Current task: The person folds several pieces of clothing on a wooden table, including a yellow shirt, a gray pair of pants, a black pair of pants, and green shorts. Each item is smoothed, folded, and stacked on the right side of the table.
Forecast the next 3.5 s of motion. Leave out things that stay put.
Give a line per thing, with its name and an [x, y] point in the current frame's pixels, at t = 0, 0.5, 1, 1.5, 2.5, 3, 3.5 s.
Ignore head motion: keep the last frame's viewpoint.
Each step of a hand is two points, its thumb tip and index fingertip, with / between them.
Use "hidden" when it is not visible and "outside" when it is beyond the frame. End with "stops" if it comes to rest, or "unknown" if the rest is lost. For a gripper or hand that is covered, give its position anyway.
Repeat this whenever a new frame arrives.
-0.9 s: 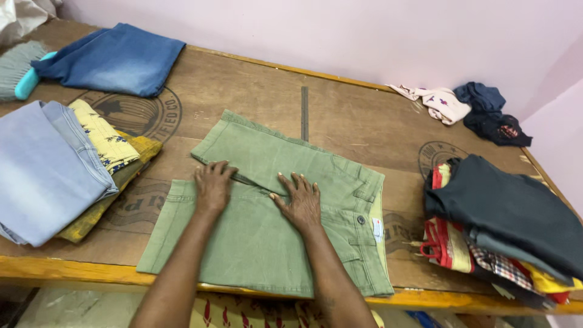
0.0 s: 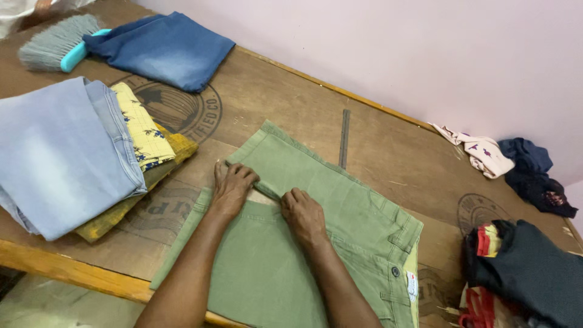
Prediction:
left hand: [250, 183]/[257, 178] [241, 179]/[249, 169] [230, 164]/[224, 156] [236, 169]/[223, 162] [228, 163]/[223, 153] [270, 174]/[265, 155] [265, 179]/[246, 161]
right hand: [284, 202]/[288, 200] [277, 201]/[281, 196] [277, 202]/[281, 198] [278, 201]/[282, 200] [264, 211]/[259, 194] stops

